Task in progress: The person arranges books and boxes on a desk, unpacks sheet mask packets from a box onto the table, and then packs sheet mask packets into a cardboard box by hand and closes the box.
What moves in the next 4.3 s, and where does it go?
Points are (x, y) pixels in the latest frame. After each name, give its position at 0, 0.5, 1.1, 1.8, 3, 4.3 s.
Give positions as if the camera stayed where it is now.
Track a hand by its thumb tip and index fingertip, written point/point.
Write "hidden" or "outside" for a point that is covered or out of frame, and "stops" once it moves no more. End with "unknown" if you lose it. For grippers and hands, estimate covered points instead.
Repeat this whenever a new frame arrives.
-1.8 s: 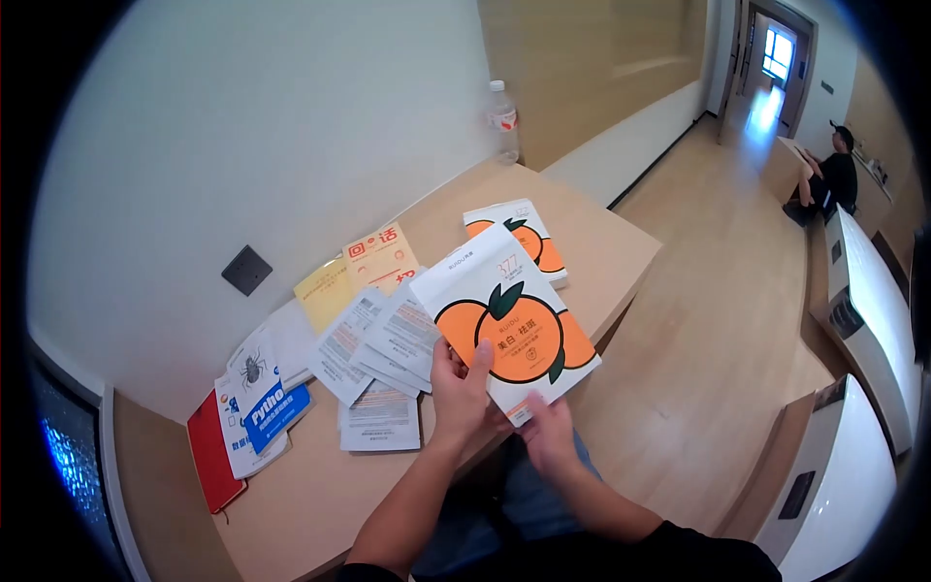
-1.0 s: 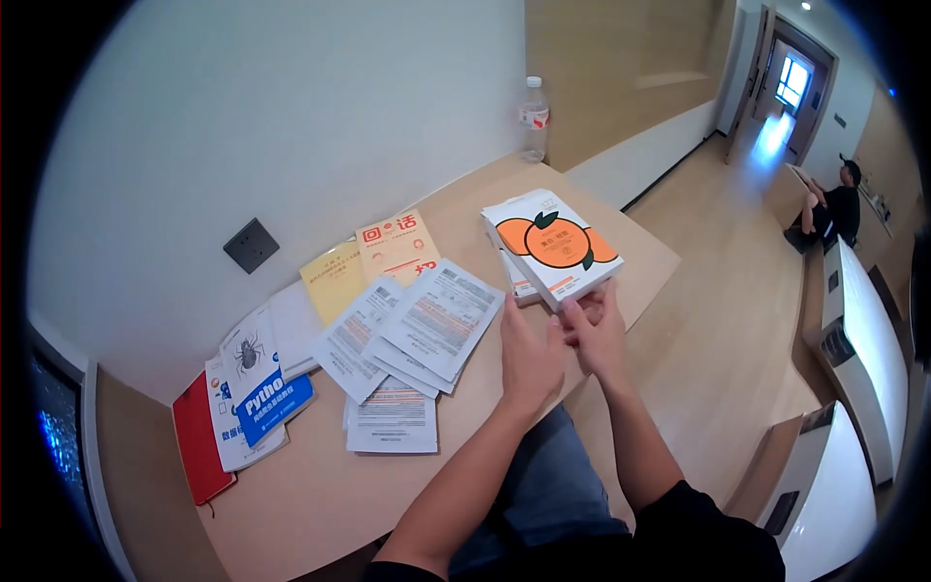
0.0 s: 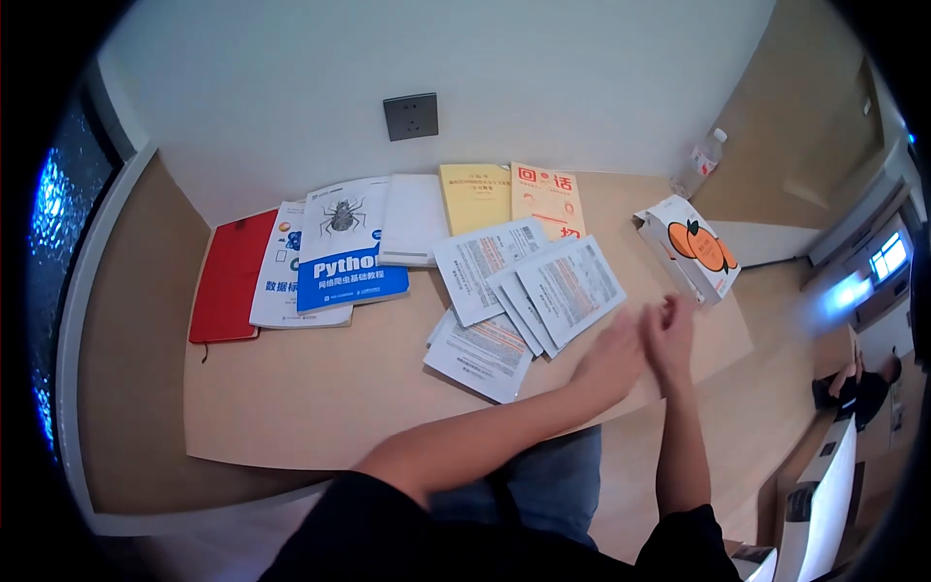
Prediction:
pile of sheet mask packets: (516, 301) (430, 305) (409, 317) (441, 328) (458, 310) (455, 270)
left hand: (627, 366)/(632, 340) (410, 373)/(397, 330) (342, 395)/(297, 368) (451, 377)/(398, 345) (503, 391)/(471, 338) (394, 345)/(339, 293)
right hand: (652, 310)/(665, 301) (441, 338)/(463, 276) (413, 325)/(433, 271) (507, 301)/(522, 281) (527, 302)/(524, 270) (516, 296)/(507, 287)

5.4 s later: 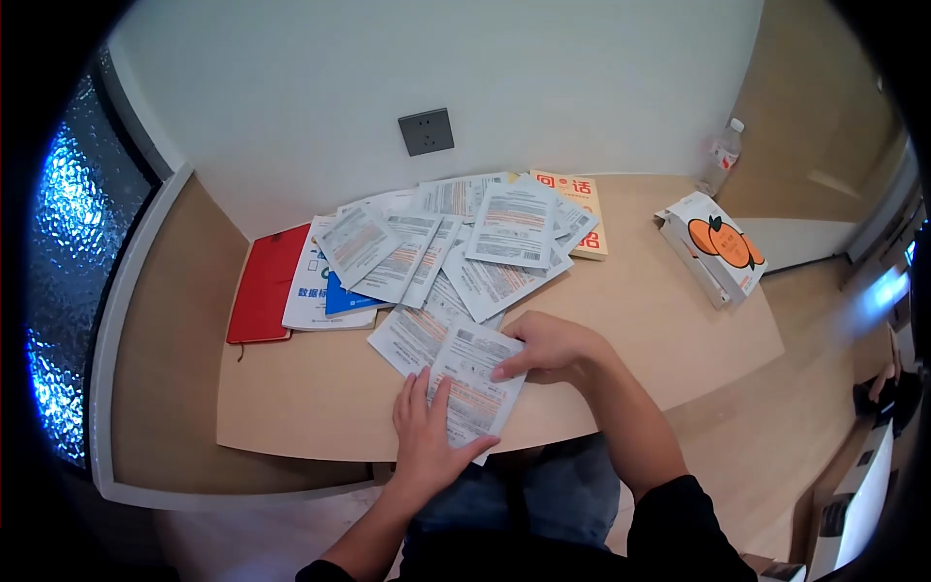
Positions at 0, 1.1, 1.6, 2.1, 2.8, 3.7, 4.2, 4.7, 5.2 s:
white box with orange print: (717, 242) (717, 242) (717, 242) (717, 242) (717, 242) (707, 243) (679, 218) (677, 162) (604, 171)
pile of sheet mask packets: (448, 276) (452, 261) (462, 248) (455, 259) (448, 236) stops
left hand: (491, 441)/(444, 381) (431, 363)/(433, 333) (423, 375)/(396, 335) (461, 366)/(412, 338) (446, 307)/(436, 292) (532, 359)/(531, 360) (522, 346)/(521, 345) (524, 336)/(524, 333) (521, 339)/(521, 334)
right hand: (494, 374)/(498, 366) (525, 282)/(527, 293) (523, 280)/(522, 289) (496, 301)/(494, 306) (506, 298)/(501, 280) (712, 282)/(722, 265) (697, 263)/(704, 228) (665, 208)/(682, 197) (646, 200)/(623, 173)

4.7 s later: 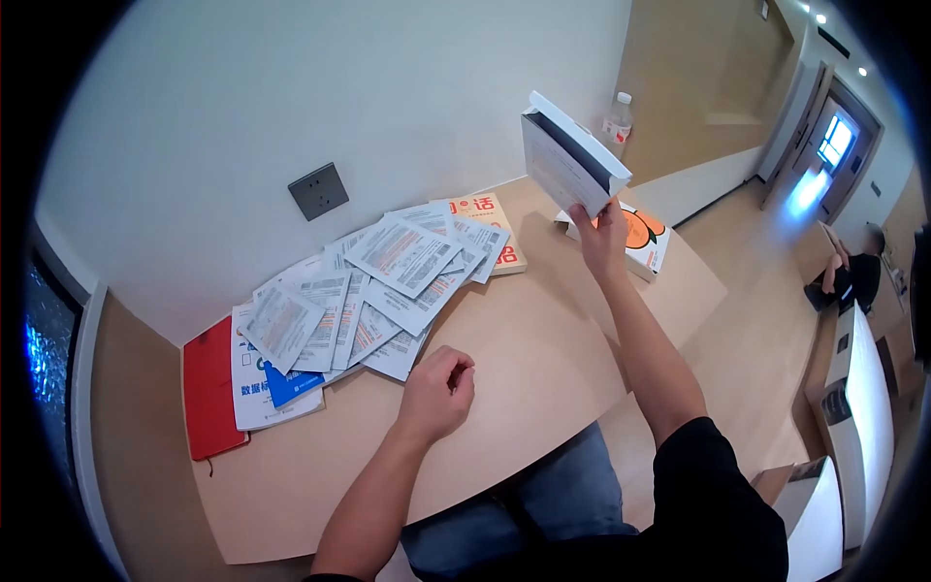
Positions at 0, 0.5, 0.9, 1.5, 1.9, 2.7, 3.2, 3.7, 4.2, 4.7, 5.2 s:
white box with orange print: (573, 154) (501, 187) (521, 160) (541, 212) stops
white box with orange print: (634, 239) (634, 239) (634, 239) (649, 235) (648, 281) (500, 350) (422, 352) (402, 367) (401, 369) (395, 378) (419, 408)
left hand: (470, 371)/(469, 368) (468, 376)/(467, 371) (458, 385)/(457, 383) (465, 384)/(464, 380) (469, 387)/(468, 383) (407, 365)/(432, 372) (386, 400)/(347, 360) (393, 402)/(364, 362) (390, 404)/(355, 363) (392, 403)/(321, 408) (361, 444)/(318, 416)
right hand: (571, 204)/(585, 187) (551, 204)/(522, 185) (568, 181)/(567, 145) (616, 257)/(644, 218) (621, 317)/(645, 269) (524, 379)/(522, 343) (458, 347)/(436, 306) (447, 356)/(432, 317) (447, 360)/(466, 301) (440, 378)/(454, 347) (448, 407)/(437, 362)

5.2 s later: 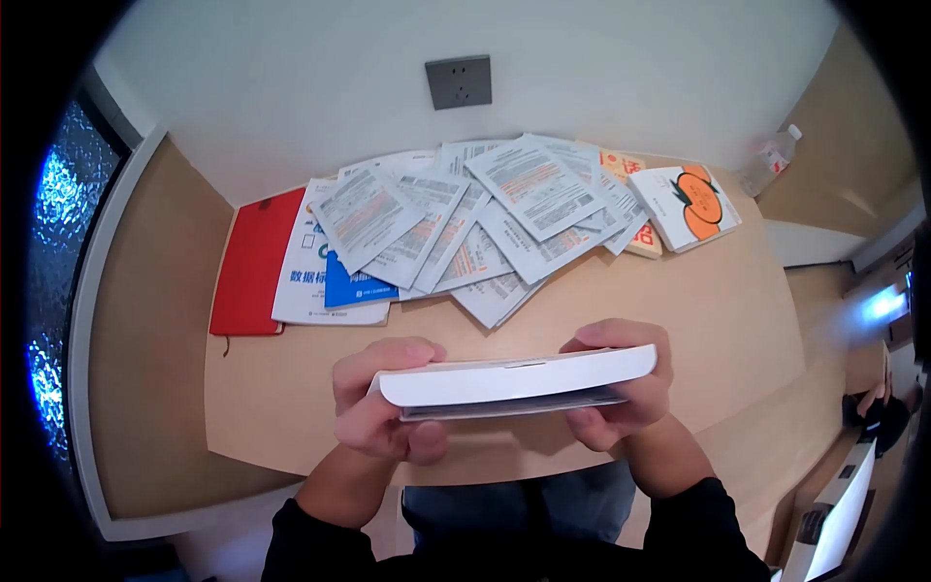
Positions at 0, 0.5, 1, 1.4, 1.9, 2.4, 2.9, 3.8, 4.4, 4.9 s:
white box with orange print: (516, 386) (506, 399) (510, 393) (508, 387) (509, 383) (504, 322) (465, 307) (468, 331) stops
sheet mask packet with orange print: (534, 185) (534, 185) (534, 185) (534, 185) (534, 185) (534, 185) (534, 185) (521, 177) (540, 182) (625, 57)
left hand: (448, 431)/(400, 377) (428, 466)/(395, 413) (412, 432)/(390, 409) (432, 438)/(433, 452) (435, 413)/(436, 437) (449, 391)/(443, 359) (397, 336)/(387, 331) (441, 352)/(372, 330) (430, 355)/(343, 291) (433, 358)/(351, 290)
right hand: (564, 407)/(587, 357) (560, 428)/(585, 358) (560, 427)/(588, 365) (559, 428)/(584, 367) (564, 423)/(587, 366) (531, 370)/(599, 292) (514, 341)/(550, 255) (512, 222)/(558, 197) (543, 230)/(543, 230) (666, 110)/(646, 84)

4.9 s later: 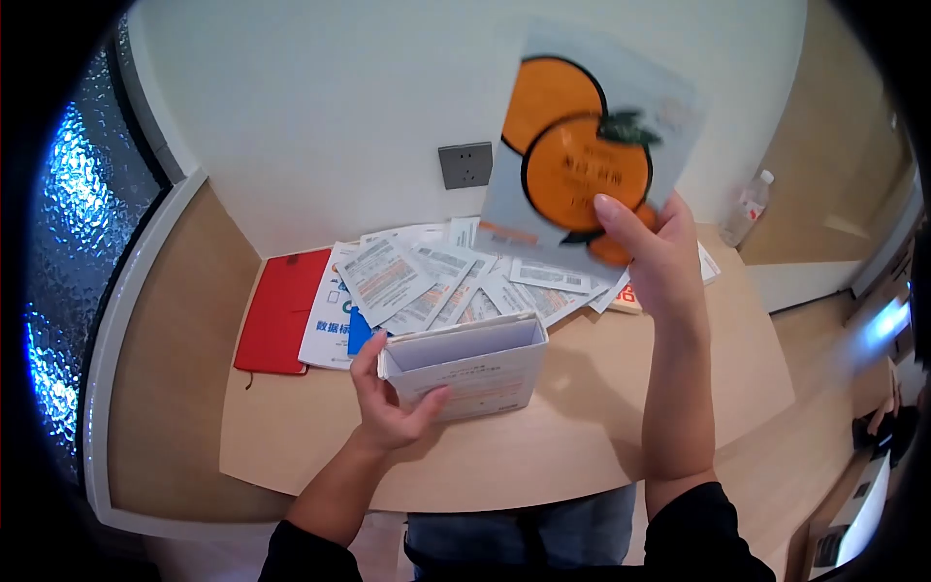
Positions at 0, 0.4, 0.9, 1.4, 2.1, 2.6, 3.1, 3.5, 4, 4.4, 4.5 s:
white box with orange print: (465, 368) (468, 377) (468, 370) (470, 372) (476, 378) (476, 377) (476, 385) (476, 386) (474, 389) (475, 374) (475, 373)
sheet mask packet with orange print: (585, 153) (500, 210) (438, 365) (431, 372) (442, 384) (439, 383) hidden hidden hidden hidden hidden
sheet mask packet with orange print: (553, 271) (553, 271) (553, 271) (553, 271) (570, 253) (561, 167) (471, 245) (466, 265) (456, 290) (476, 374) (476, 372)
left hand: (442, 393)/(381, 332) (442, 396)/(387, 336) (442, 396)/(383, 335) (440, 396)/(383, 338) (448, 405)/(394, 348) stops
right hand: (606, 195)/(597, 175) (518, 264)/(509, 238) (508, 269)/(497, 242) (571, 197)/(559, 193) (558, 281)/(561, 274) (603, 184)/(593, 164) (537, 278)/(535, 216) (527, 307)/(531, 243) (510, 321)/(513, 266) (630, 176)/(620, 177) (574, 219)/(593, 211)

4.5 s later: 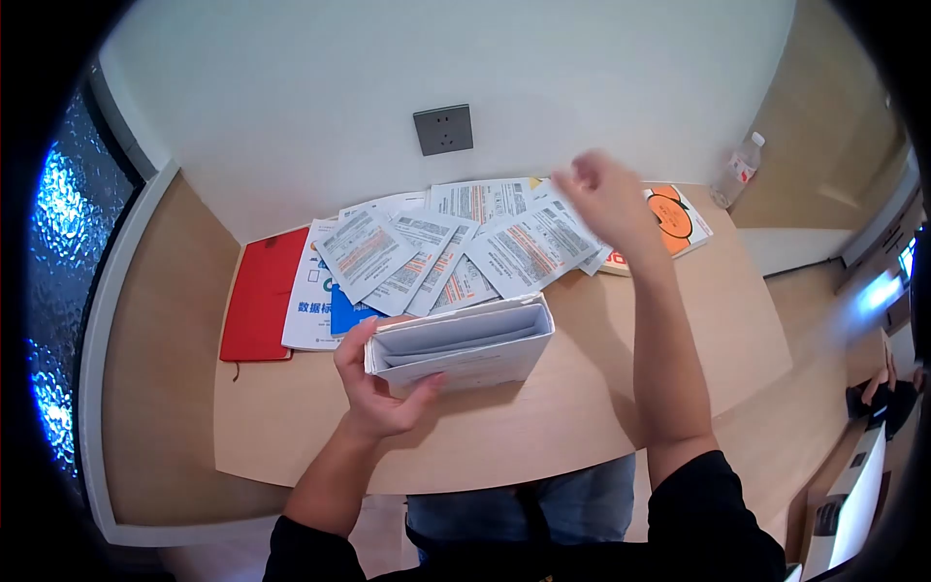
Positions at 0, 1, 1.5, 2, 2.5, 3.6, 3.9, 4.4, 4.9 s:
white box with orange print: (461, 345) (458, 348) (470, 386) (487, 405) (437, 371) (471, 387) (472, 399) stops
sheet mask packet with orange print: (532, 249) (575, 104) (602, 187) (403, 309) (400, 429) (474, 391) (475, 408) stops
left hand: (438, 379)/(370, 322) (436, 380)/(366, 317) (448, 410)/(396, 365) (447, 414)/(455, 376) (429, 402)/(404, 356) (447, 416)/(408, 370) (448, 427)/(412, 384) stops
right hand: (559, 177)/(579, 169) (620, 136)/(609, 126) (718, 221)/(694, 156) (603, 345)/(554, 249) (447, 474)/(421, 365) (574, 235)/(586, 204) (557, 285)/(535, 214) (504, 317)/(487, 252) (466, 316)/(482, 255)

